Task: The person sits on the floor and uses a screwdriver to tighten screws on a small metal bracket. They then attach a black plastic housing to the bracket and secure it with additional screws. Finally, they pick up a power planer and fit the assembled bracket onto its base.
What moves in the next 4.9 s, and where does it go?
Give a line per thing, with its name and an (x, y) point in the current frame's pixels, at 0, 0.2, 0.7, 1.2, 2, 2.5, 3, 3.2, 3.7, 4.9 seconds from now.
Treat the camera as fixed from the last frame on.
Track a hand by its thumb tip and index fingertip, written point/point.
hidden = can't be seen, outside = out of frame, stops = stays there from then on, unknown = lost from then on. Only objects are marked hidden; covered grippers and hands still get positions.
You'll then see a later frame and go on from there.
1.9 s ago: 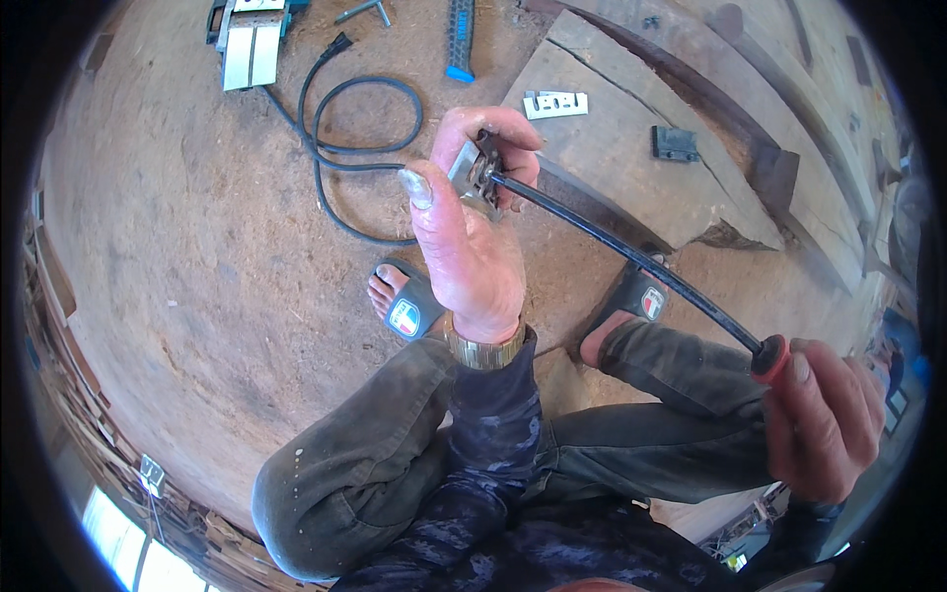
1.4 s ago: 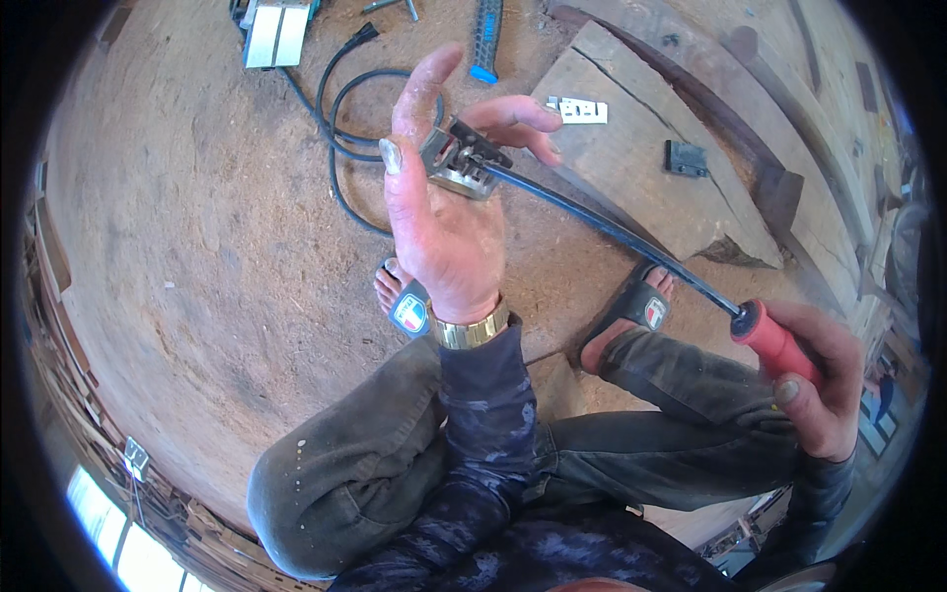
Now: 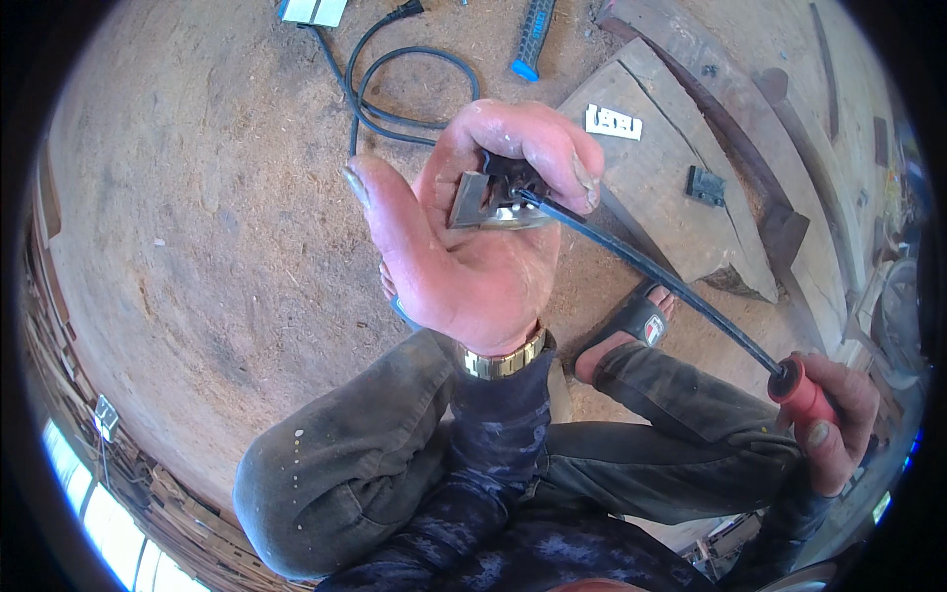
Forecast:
red-handled screwdriver: (695, 302) (690, 313) (679, 336) (665, 324) (638, 351) (664, 341) (745, 285) (758, 285) (754, 308) (741, 323)
worn slotted metal planer blade: (497, 209) (497, 212) (515, 224) hidden hidden hidden (608, 209) (636, 220) (644, 236) (578, 215)
black metal blade bracket: (512, 173) (517, 180) (521, 203) hidden hidden hidden (620, 184) (647, 193) (657, 209) (587, 178)
small metal screw: hidden hidden hidden hidden hidden hidden (634, 211) (664, 221) (673, 239) hidden
small metal screw: hidden hidden hidden hidden hidden hidden (605, 190) (630, 197) (632, 213) (577, 195)
left hand: (333, 173)/(539, 183) (359, 176)/(552, 188) (481, 186)/(533, 216) (490, 177)/(510, 208) (466, 216)/(499, 224) (494, 194)/(506, 222) (468, 147)/(621, 112) (492, 155)/(635, 85) (487, 188)/(623, 77) (373, 181)/(527, 22)
right hand: (820, 431)/(807, 354) (821, 428)/(769, 383) (777, 436)/(761, 372) (736, 425)/(758, 361) (745, 445)/(721, 385) (736, 424)/(751, 355) (831, 414)/(832, 364) (852, 420)/(844, 371) (848, 430)/(845, 376) (844, 442)/(847, 392)

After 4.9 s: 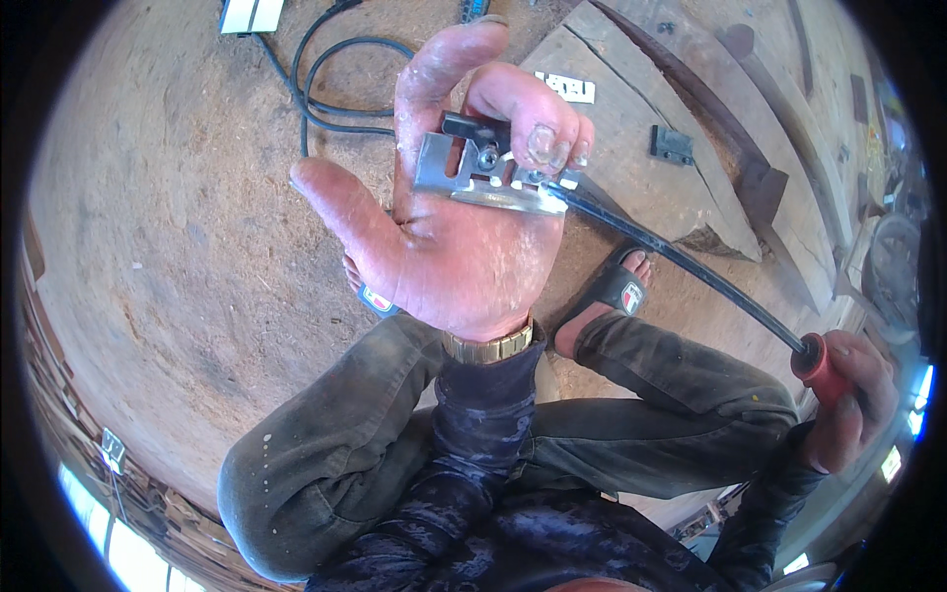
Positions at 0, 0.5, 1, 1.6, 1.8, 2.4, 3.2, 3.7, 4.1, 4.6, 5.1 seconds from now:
red-handled screwdriver: (718, 284) (715, 283) (720, 278) (723, 278) (723, 288) (699, 310) (665, 308) (714, 304) (750, 302) (757, 306) (770, 309)
worn slotted metal planer blade: (491, 179) (505, 180) (494, 179) (500, 184) (505, 197) (504, 217) (513, 177) (540, 200) (576, 206) (582, 201) (579, 196)
black metal blade bracket: (496, 138) (514, 139) (505, 137) (517, 144) (532, 158) (529, 185) (541, 179) (548, 176) (586, 182) (593, 176) (588, 167)
small metal screw: (487, 158) (505, 160) (497, 158) (508, 164) hidden hidden hidden hidden hidden hidden (570, 168)
left hand: (283, 178)/outside (293, 189)/(481, 2) (284, 196)/(465, 3) (280, 227)/outside (265, 258)/outside (585, 273)/(565, 148) (551, 174)/(567, 97) (516, 122)/(588, 54) (529, 112)/(608, 54) (563, 112)/(617, 64) (515, 106)/(595, 56)
right hand: (843, 408)/(841, 353) (839, 397)/(834, 350) (842, 396)/(838, 348) (843, 393)/(836, 343) (842, 388)/(824, 345) (780, 402)/(793, 348) (747, 390)/(755, 359) (853, 445)/(871, 353) (865, 419)/(902, 388) (856, 448)/(899, 378) (860, 464)/(891, 414)

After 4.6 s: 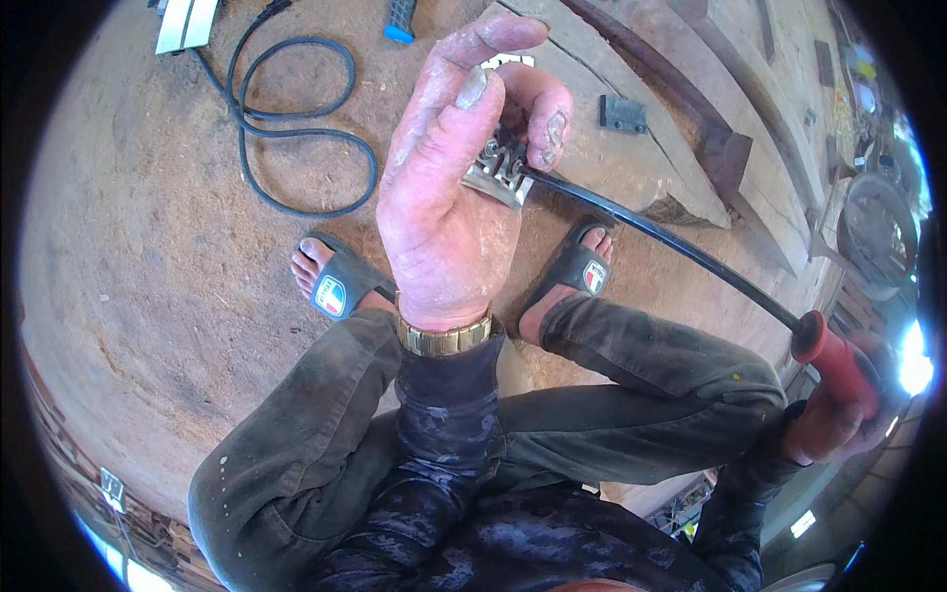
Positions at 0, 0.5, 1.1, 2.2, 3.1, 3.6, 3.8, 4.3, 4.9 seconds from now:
red-handled screwdriver: (728, 275) (743, 278) (733, 280) (744, 278) (691, 246) (679, 179) (673, 177) (681, 199) (669, 180)
worn slotted metal planer blade: (499, 176) (493, 171) (503, 185) (518, 184) (564, 162) (576, 107) (571, 105) (564, 131) (563, 132)
black metal blade bracket: (509, 147) (500, 137) (524, 146) (538, 148) (580, 118) (587, 113) (582, 111) (577, 127) (576, 126)
small metal screw: hidden (522, 161) hidden hidden hidden hidden hidden hidden (570, 139)
small metal screw: hidden (479, 140) (507, 159) (525, 166) hidden hidden hidden hidden (565, 121)
left hand: (457, 77)/(529, 20) (406, 81)/(498, 13) (309, 124)/outside (294, 159)/outside (586, 170)/(585, 149) (564, 116)/(579, 50) (554, 139)/(573, 68) (561, 159)/(575, 88) (570, 157)/(551, 101)
right hand: (852, 422)/(893, 343) (858, 437)/(888, 381) (868, 431)/(889, 376) (871, 427)/(893, 378) (750, 289)/(730, 259) (734, 220)/(712, 199) (729, 219)/(709, 195) (727, 244)/(715, 213) (735, 228)/(722, 196)

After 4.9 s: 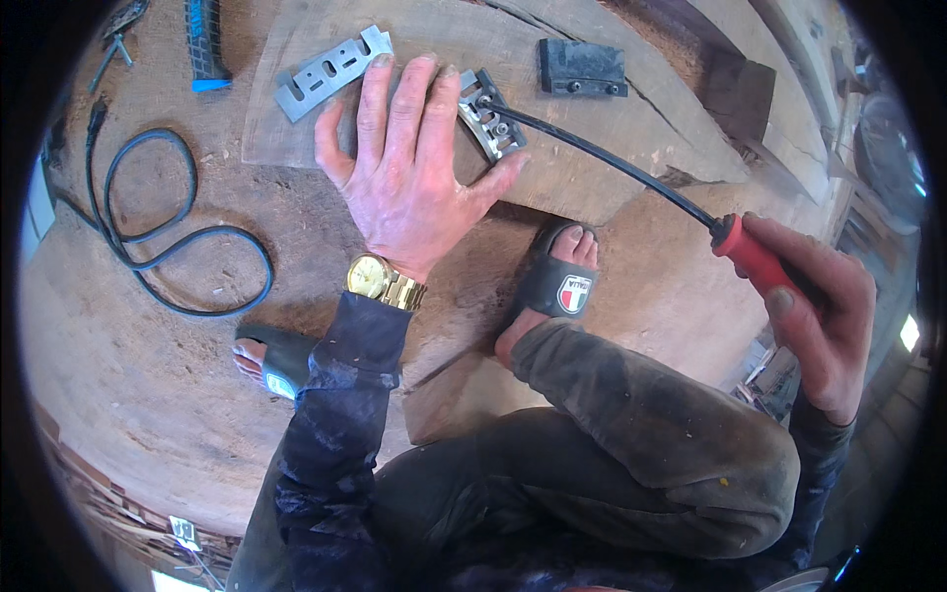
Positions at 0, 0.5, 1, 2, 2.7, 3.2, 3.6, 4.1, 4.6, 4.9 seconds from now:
red-handled screwdriver: (669, 194) (681, 194) (670, 226) (640, 242) (628, 157) (676, 187) (795, 307) (729, 177) (661, 96) (713, 130)
worn slotted metal planer blade: (485, 123) (489, 123) (499, 128) (498, 139) (490, 133) (487, 123) (479, 116) (480, 125) stops
left hand: (508, 152)/(452, 80) (501, 170)/(458, 88) (507, 165)/(475, 104) (507, 172)/(477, 127) (513, 172)/(466, 110) (503, 159)/(462, 78) (481, 145)/(443, 67) (461, 148)/(431, 72) (196, 260)/(153, 152) (358, 173)/(373, 99)
right hand: (777, 303)/(759, 220) (828, 335)/(802, 213) (818, 283)/(760, 258) (741, 425)/(720, 283) unknown

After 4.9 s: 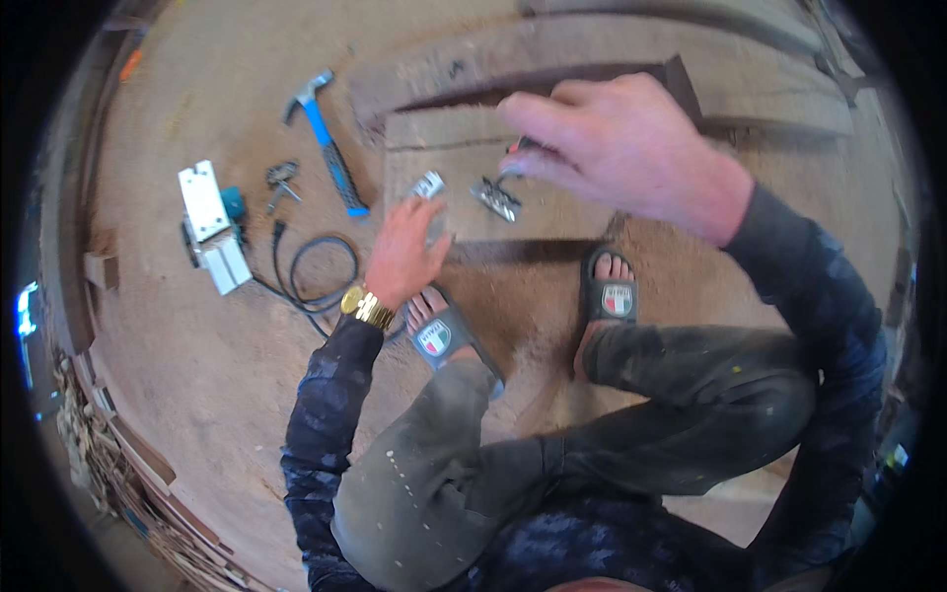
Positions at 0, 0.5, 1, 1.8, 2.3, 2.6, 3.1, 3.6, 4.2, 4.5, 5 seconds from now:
red-handled screwdriver: (513, 152) (598, 173) (596, 143) (560, 151) stops
worn slotted metal planer blade: (496, 203) (500, 204) (475, 209) (469, 214) (470, 214) (474, 209) (471, 210) (459, 210) (461, 217) (462, 228) (458, 216)
black metal blade bracket: (502, 194) (504, 193) (471, 199) (474, 194) (475, 198) (472, 199) (473, 198) (458, 202) (457, 207) (461, 219) (460, 208)
small metal screw: hidden hidden hidden hidden hidden (486, 202) (484, 207) (487, 195) (491, 181) stops
left hand: (442, 242)/(439, 205) (492, 207)/(487, 172) (467, 217)/(455, 203) (471, 227)/(468, 214) (469, 230)/(468, 216) (454, 223)/(457, 214) (466, 227)/(464, 215) (446, 222)/(451, 216) (449, 227)/(453, 221) (448, 237)/(450, 231) (449, 224)/(452, 220)
right hand: (547, 151)/(532, 127) (679, 188)/(660, 147) (616, 170)/(623, 146) (488, 222)/(487, 205) (496, 219)/(491, 203) (510, 194)/(506, 186) (493, 205)/(501, 203) (492, 209)/(485, 198) (478, 212)/(492, 210) (485, 231)/(490, 218) (483, 219)/(492, 211)

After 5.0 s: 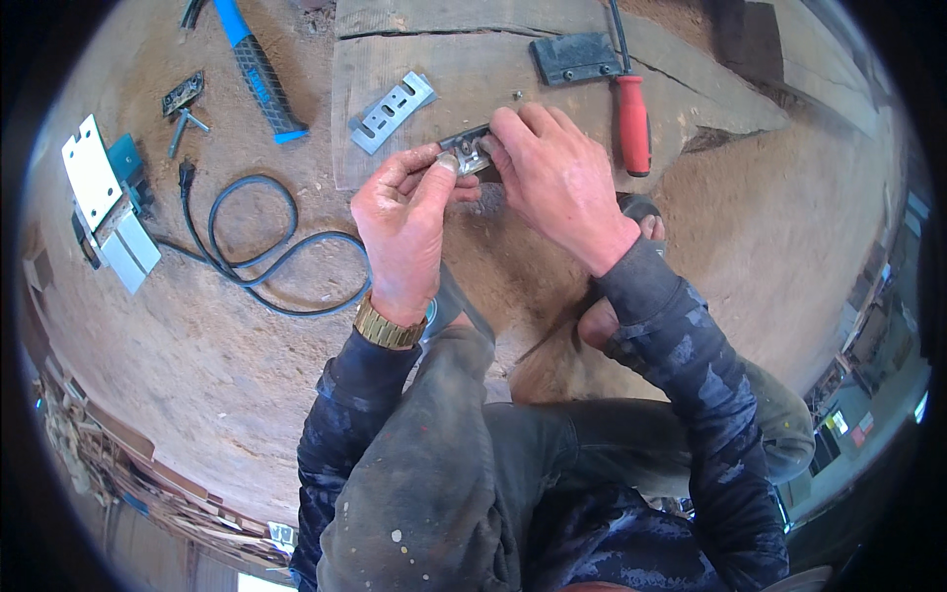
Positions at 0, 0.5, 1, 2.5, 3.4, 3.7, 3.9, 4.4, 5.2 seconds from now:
worn slotted metal planer blade: (471, 158) (471, 158) (493, 137) (503, 137) stops
black metal blade bracket: (466, 136) (468, 136) (481, 113) (499, 163) (499, 174) (496, 178) (477, 184) (460, 188) (486, 187)
shiny slotted metal planer blade: (392, 111) (392, 111) (392, 111) (374, 122) (468, 181) (466, 184) (452, 190) (439, 195) (464, 186)
small metal screw: (518, 95) (518, 95) (518, 95) (518, 95) (518, 95) (518, 95) (518, 95) (507, 121) (485, 176)
small metal screw: (466, 147) hidden hidden (536, 104) stops
left hand: (442, 157)/(444, 148) (446, 148)/(451, 149) (450, 129)/(439, 121) (371, 120)/(377, 112) (471, 203)/(464, 169) (464, 203)/(459, 170) (448, 210)/(448, 179) (433, 212)/(432, 187) (469, 209)/(458, 181)
right hand: (493, 148)/(510, 137) (501, 148)/(502, 135) (542, 134)/(542, 121) (501, 180)/(499, 173) (509, 201)/(495, 181) (512, 200)/(495, 186) (512, 194)/(493, 183) (535, 103)/(530, 91) (513, 178)/(508, 160)

